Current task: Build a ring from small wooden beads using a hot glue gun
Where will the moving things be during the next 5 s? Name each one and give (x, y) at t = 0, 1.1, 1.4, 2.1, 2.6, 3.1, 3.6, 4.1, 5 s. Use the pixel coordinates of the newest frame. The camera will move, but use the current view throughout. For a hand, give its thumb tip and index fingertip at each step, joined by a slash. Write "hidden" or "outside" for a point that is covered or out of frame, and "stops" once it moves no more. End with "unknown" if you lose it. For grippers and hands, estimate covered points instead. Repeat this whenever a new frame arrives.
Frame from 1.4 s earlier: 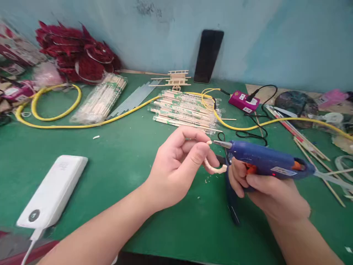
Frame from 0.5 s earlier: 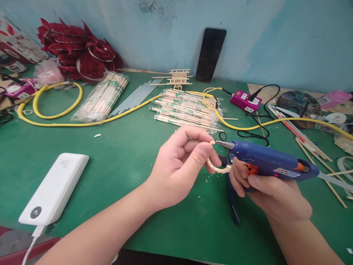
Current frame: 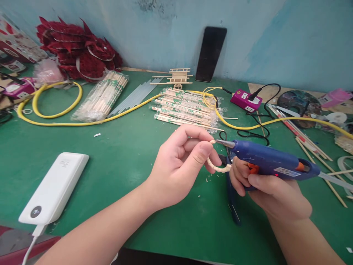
blue hot glue gun: (271, 161) (270, 161) (270, 161) (270, 161) (270, 161) (224, 174) (193, 183) (191, 190) (191, 194)
curved open ring of wooden beads: (214, 166) (212, 165) (212, 165) (211, 163) (211, 163) (205, 161) (129, 104) (155, 116) (169, 119)
left hand: (216, 140)/(213, 144) (217, 144)/(210, 144) (216, 143)/(209, 145) (217, 144)/(208, 144) (212, 142)/(208, 144) (204, 136)/(196, 141) (115, 80)/(120, 94) (151, 90)/(146, 102) (165, 100)/(163, 107)

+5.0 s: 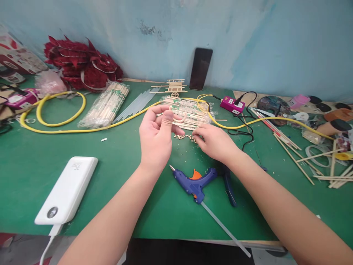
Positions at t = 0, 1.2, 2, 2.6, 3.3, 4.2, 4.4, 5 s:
curved open ring of wooden beads: (176, 120) (166, 117) (168, 119) (169, 120) (213, 150) (218, 152) stops
left hand: (175, 105)/(170, 111) (161, 104)/(162, 111) (162, 106)/(164, 112) (165, 107)/(167, 114) (212, 141)/(211, 140) (216, 147)/(218, 145) stops
right hand: (195, 137)/(193, 141) (180, 137)/(181, 141) (184, 138)/(182, 140) (183, 133)/(182, 136) (223, 136)/(218, 143) (221, 142)/(218, 146) stops

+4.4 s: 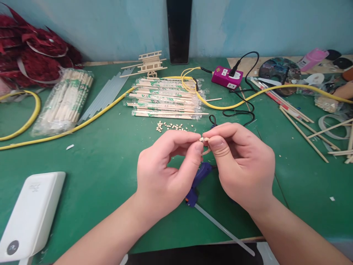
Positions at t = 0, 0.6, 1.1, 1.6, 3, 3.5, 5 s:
curved open ring of wooden beads: (205, 152) (205, 153) (205, 154) (204, 153) (195, 153) (196, 156) (202, 163)
small wooden bead: (206, 139) (206, 140) (206, 140) (206, 139) (196, 131) (197, 134) (205, 142)
left hand: (202, 145)/(203, 141) (202, 146)/(204, 142) (202, 147)/(204, 143) (200, 147)/(203, 142) (195, 133)/(192, 136) (194, 135)/(194, 138) (202, 143)/(201, 145)
right hand: (209, 135)/(204, 141) (207, 136)/(203, 141) (208, 136)/(203, 141) (208, 136)/(202, 137) (270, 94)/(267, 108) (255, 95)/(250, 119) (208, 146)/(207, 145)

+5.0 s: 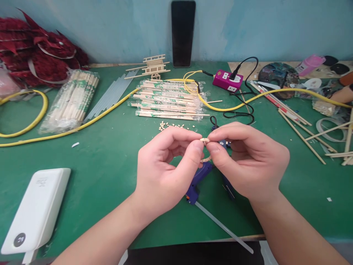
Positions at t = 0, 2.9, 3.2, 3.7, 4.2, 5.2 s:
curved open ring of wooden beads: (204, 159) (191, 145) (198, 153) (201, 154) (202, 155) (199, 142)
small wooden bead: (206, 140) (191, 126) (199, 134) (204, 140) (204, 141) (192, 124)
left hand: (204, 141)/(203, 142) (192, 124)/(187, 133) (198, 132)/(196, 142) (205, 145)/(201, 146) (207, 148)/(200, 147) (194, 126)/(193, 138)
right hand: (209, 144)/(209, 142) (217, 128)/(211, 123) (207, 142)/(204, 133) (203, 147)/(203, 143) (202, 145)/(203, 144) (214, 131)/(206, 129)

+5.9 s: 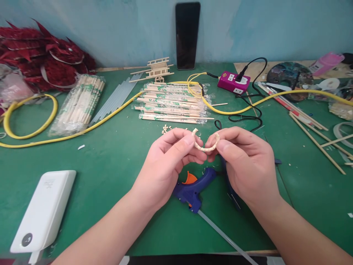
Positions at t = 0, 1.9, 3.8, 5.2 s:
curved open ring of wooden beads: (205, 149) (200, 136) (201, 140) (214, 149)
right hand: (214, 141)/(212, 147) (213, 132)/(213, 140) (217, 134)/(216, 143) (219, 137)/(220, 152)

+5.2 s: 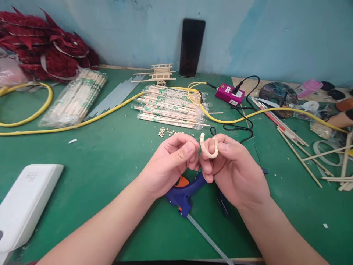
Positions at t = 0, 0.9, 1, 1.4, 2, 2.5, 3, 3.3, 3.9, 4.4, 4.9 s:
curved open ring of wooden beads: (208, 153) (226, 152) (234, 145) (232, 144) (225, 150) (228, 148) (227, 149) (226, 150) (225, 150) (229, 150) (234, 167)
left hand: (197, 142)/(197, 154) (179, 135)/(174, 147) (179, 135)/(170, 147) (153, 110)/(149, 131) (164, 115)/(163, 138) (204, 153)/(177, 148) (167, 113)/(165, 148) (171, 133)/(176, 122) (189, 136)/(174, 118) (209, 167)/(192, 117) (215, 187)/(210, 136)
right hand: (214, 142)/(214, 156) (227, 140)/(229, 157) (227, 140)/(230, 157) (228, 139)/(227, 156) (231, 141)/(230, 157) (231, 140)/(232, 157) (232, 142)/(232, 158) (229, 142)/(229, 157) (231, 140)/(230, 156) (234, 141)/(236, 161) (241, 150)/(236, 170)

